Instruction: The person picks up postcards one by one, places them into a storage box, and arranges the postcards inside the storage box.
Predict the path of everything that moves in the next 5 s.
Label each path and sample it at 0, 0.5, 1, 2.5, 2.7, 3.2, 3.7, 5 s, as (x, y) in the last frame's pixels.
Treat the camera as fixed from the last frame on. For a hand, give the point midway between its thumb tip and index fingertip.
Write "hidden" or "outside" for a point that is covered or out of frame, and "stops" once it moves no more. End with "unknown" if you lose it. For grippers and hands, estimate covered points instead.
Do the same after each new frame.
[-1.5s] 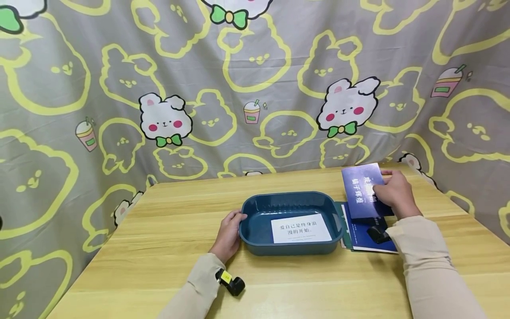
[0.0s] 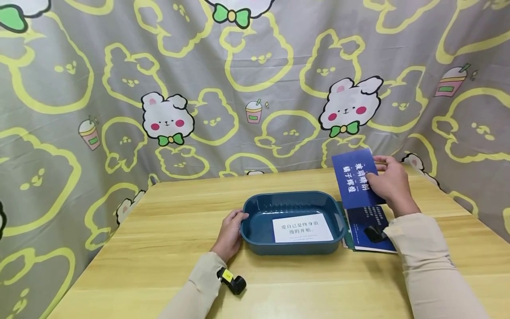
blue postcard with large white characters: (358, 178) (351, 178) (346, 180) (328, 185) (325, 187) (318, 191) (313, 197) (303, 209)
right hand: (375, 165) (367, 165) (361, 164) (342, 169) (338, 171) (331, 175) (322, 180) (308, 193)

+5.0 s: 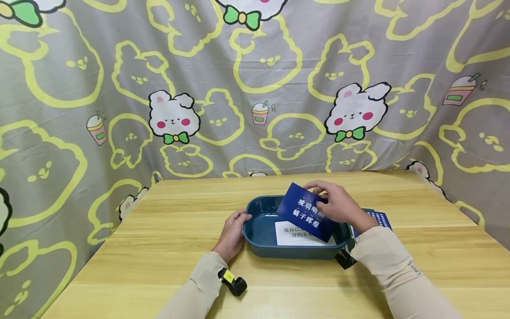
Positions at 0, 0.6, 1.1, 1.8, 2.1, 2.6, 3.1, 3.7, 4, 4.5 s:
blue postcard with large white characters: (308, 212) (306, 217) (307, 221) (307, 226) (307, 227) (306, 229) (304, 232) stops
right hand: (313, 197) (310, 201) (308, 204) (303, 211) (302, 211) (302, 213) (303, 212) (311, 202) (318, 196) (336, 187)

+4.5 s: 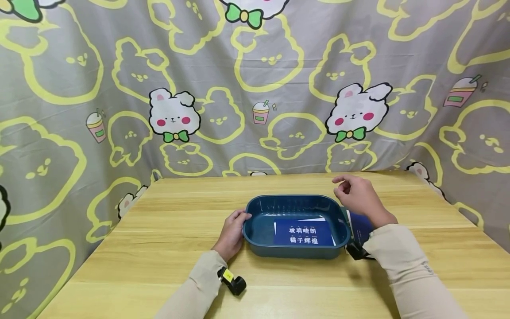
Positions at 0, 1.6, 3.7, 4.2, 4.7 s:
blue postcard with small white text: (362, 229) (362, 229) hidden hidden (381, 204)
right hand: (337, 187) (380, 219) unknown

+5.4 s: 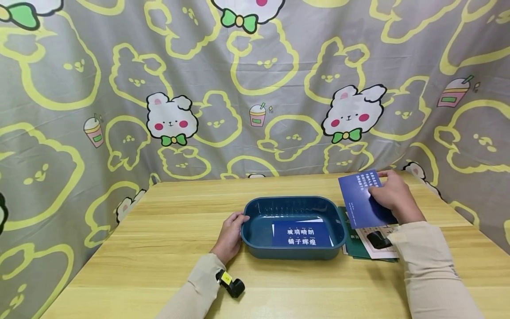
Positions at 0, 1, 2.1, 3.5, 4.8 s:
blue postcard with small white text: (367, 199) (360, 195) (344, 193) (323, 201) (307, 212)
right hand: (379, 183) (371, 177) (352, 174) (332, 182) (311, 195)

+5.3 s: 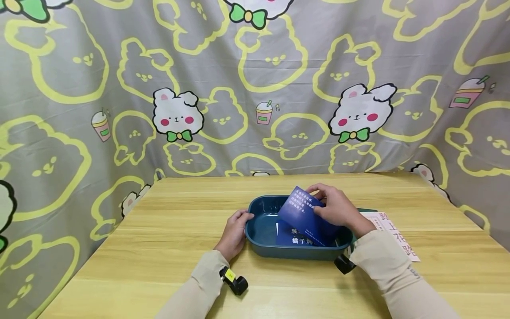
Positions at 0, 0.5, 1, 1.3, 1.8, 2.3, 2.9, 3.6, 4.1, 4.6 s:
blue postcard with small white text: (309, 216) (307, 223) (307, 226) (307, 227) (306, 228) (305, 231) stops
right hand: (312, 201) (305, 208) (304, 214) (305, 216) (307, 221) (301, 231) (304, 226) (322, 200) (364, 201) (378, 231)

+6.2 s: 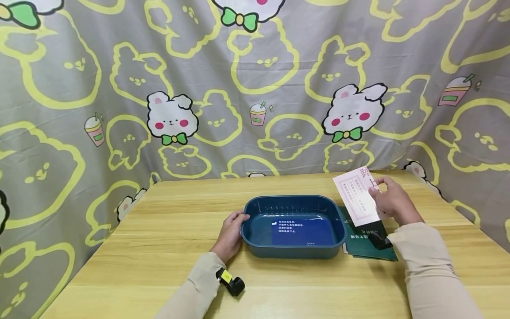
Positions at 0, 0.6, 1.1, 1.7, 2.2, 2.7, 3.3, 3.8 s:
pink postcard with red print: (360, 196) (358, 186) (352, 180) (339, 179) (328, 181) (317, 187) (309, 195) (304, 202)
right hand: (374, 185) (376, 179) (372, 173) (359, 169) (348, 171) (334, 177) (324, 184) (318, 190)

